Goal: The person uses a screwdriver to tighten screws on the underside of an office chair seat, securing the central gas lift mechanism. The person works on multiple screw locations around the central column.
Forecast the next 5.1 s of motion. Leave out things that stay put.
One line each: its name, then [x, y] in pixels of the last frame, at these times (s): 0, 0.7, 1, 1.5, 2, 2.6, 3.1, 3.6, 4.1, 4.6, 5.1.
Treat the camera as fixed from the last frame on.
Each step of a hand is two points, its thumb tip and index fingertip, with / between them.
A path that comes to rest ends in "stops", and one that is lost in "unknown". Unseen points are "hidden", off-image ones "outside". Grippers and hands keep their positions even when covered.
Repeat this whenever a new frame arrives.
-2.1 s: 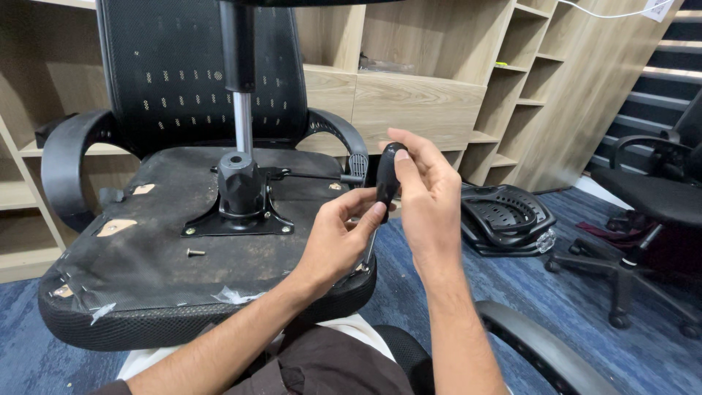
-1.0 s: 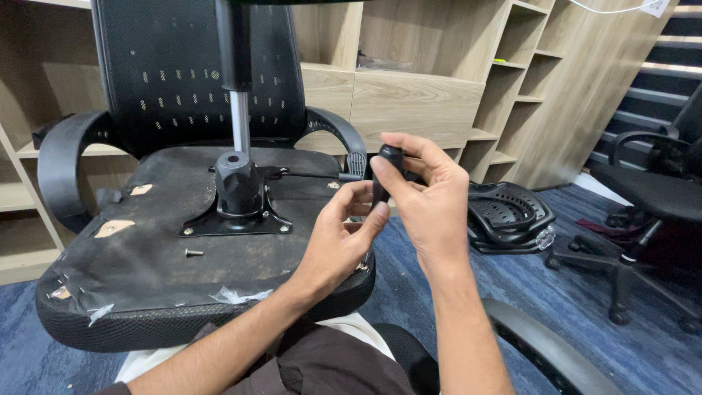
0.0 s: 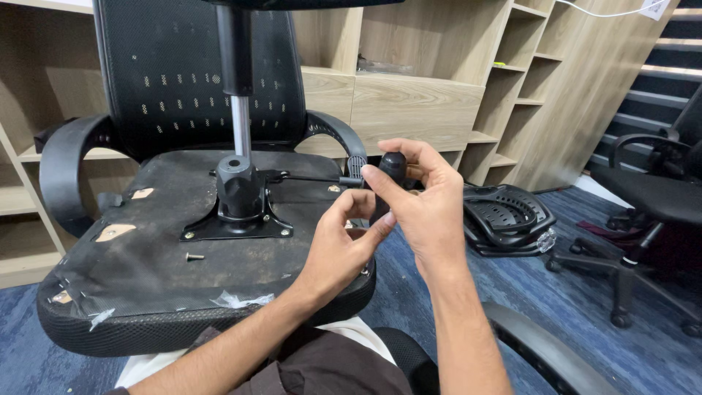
left hand: [388, 218]/[382, 206] [379, 210]/[388, 203] [378, 210]/[388, 206] [378, 208]/[388, 208] [378, 210]/[391, 207] [381, 211]/[395, 209] [391, 211]/[401, 204] [380, 208]/[392, 208] stops
right hand: [367, 174]/[377, 146] [383, 173]/[388, 137] [376, 177]/[382, 141] [384, 171]/[382, 143] [386, 170]/[390, 138] [384, 176]/[383, 143] [386, 176]/[386, 144] [388, 177]/[392, 144] [384, 173]/[389, 141] [375, 172]/[382, 142] [383, 168]/[387, 144]

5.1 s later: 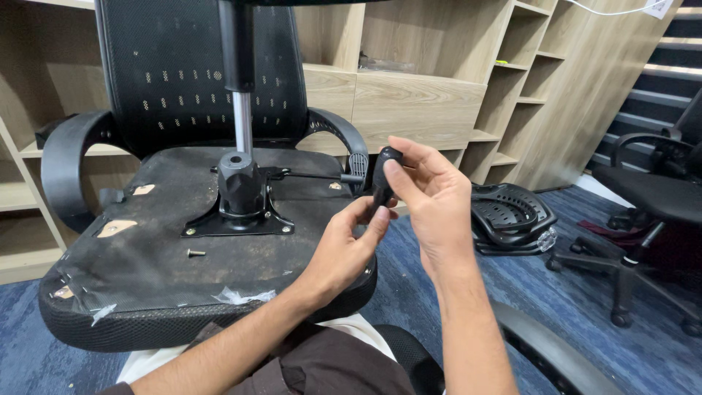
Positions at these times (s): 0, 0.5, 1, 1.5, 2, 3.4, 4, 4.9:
left hand: [390, 212]/[396, 203] [385, 212]/[389, 203] [383, 212]/[386, 198] [384, 213]/[385, 205] [393, 222]/[383, 210] [391, 220]/[382, 207] [383, 214]/[386, 202] [384, 212]/[389, 203]
right hand: [387, 166]/[391, 143] [372, 159]/[391, 145] [380, 158]/[396, 142] [384, 161]/[391, 144] [384, 164]/[390, 144] [393, 161]/[397, 144] [403, 161]/[399, 140] [403, 160]/[396, 139]

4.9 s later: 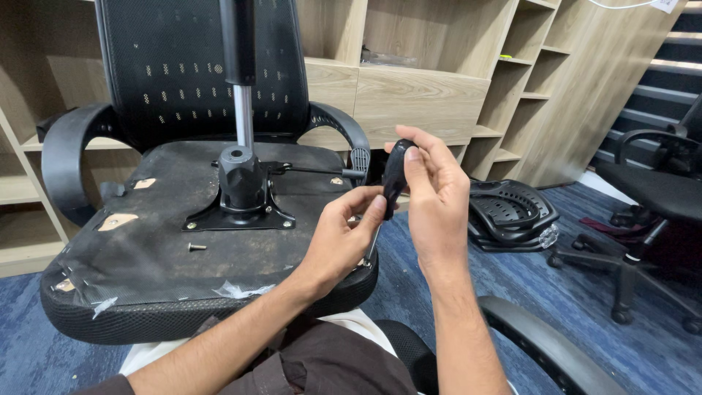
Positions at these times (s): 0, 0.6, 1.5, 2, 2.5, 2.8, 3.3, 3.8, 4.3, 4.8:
left hand: [387, 203]/[392, 194] [394, 213]/[384, 198] [397, 218]/[383, 197] [398, 216]/[383, 197] [389, 203]/[397, 196] [397, 215]/[394, 206] [392, 204]/[390, 198] stops
right hand: [407, 150]/[400, 129] [387, 154]/[396, 136] [387, 158]/[396, 132] [393, 156]/[401, 131] [399, 158]/[398, 127] [378, 165]/[391, 133] [379, 168]/[392, 134] [387, 162]/[392, 135] [389, 165]/[390, 136] [385, 170]/[392, 134]

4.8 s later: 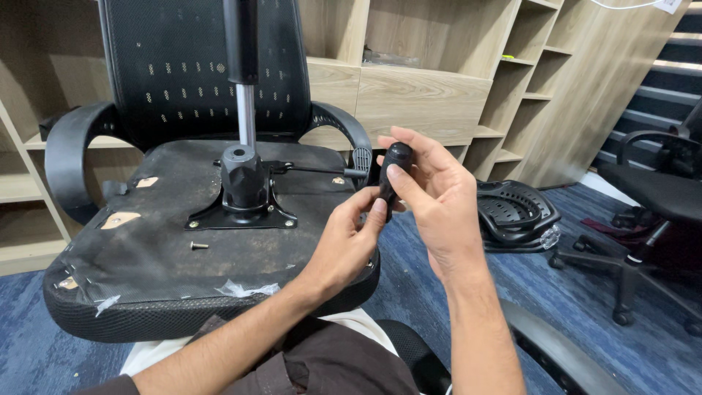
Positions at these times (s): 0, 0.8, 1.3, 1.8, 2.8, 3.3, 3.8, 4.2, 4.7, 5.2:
left hand: [391, 203]/[399, 195] [388, 207]/[395, 202] [389, 201]/[400, 199] [394, 210]/[394, 195] [392, 205]/[398, 202] [384, 206]/[394, 207] [395, 212]/[391, 196] [379, 193]/[391, 189] [384, 205]/[386, 190] [396, 212]/[389, 196]
right hand: [389, 171]/[396, 135] [389, 175]/[396, 139] [390, 173]/[399, 135] [387, 169]/[399, 137] [385, 170]/[394, 142] [397, 163]/[398, 140] [385, 152]/[406, 139] [410, 148]/[407, 134] [394, 150]/[396, 134] [384, 156]/[394, 135]

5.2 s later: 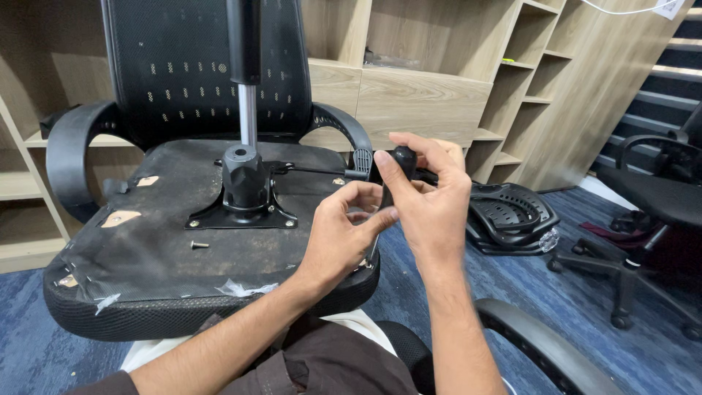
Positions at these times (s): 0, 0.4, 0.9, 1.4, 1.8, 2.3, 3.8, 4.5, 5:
right hand: [382, 157]/[393, 136] [386, 157]/[392, 136] [388, 153]/[394, 132] [403, 151]/[400, 129] [402, 152]/[401, 130] [404, 151]/[400, 129] [394, 158]/[399, 132] [389, 158]/[394, 134] [387, 159]/[394, 132]

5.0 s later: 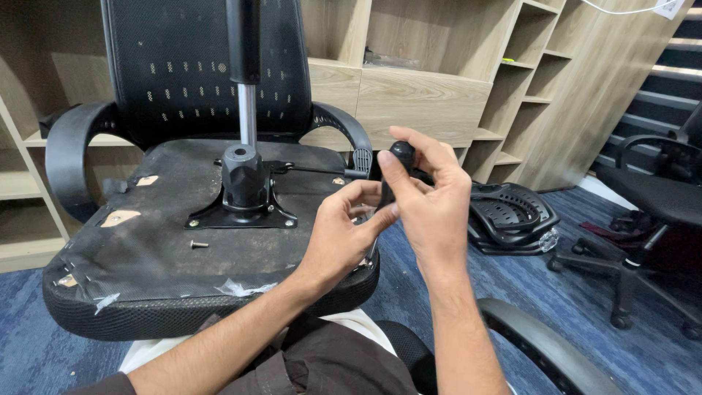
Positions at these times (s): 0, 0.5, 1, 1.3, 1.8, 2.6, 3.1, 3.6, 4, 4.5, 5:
left hand: [398, 211]/[393, 194] [392, 202]/[388, 188] [391, 201]/[392, 185] [398, 208]/[389, 191] [392, 198]/[392, 184] [399, 213]/[380, 198] [397, 206]/[381, 194] [392, 199]/[394, 194] [390, 202]/[390, 198] [391, 197]/[401, 201] [386, 194]/[402, 208]
right hand: [386, 158]/[393, 131] [396, 154]/[402, 125] [401, 150]/[397, 126] [393, 154]/[398, 128] [404, 149]/[403, 122] [384, 163]/[393, 133] [395, 158]/[393, 127] [383, 168]/[394, 134] [380, 172]/[389, 138] [385, 173]/[384, 140] [394, 165]/[390, 140]

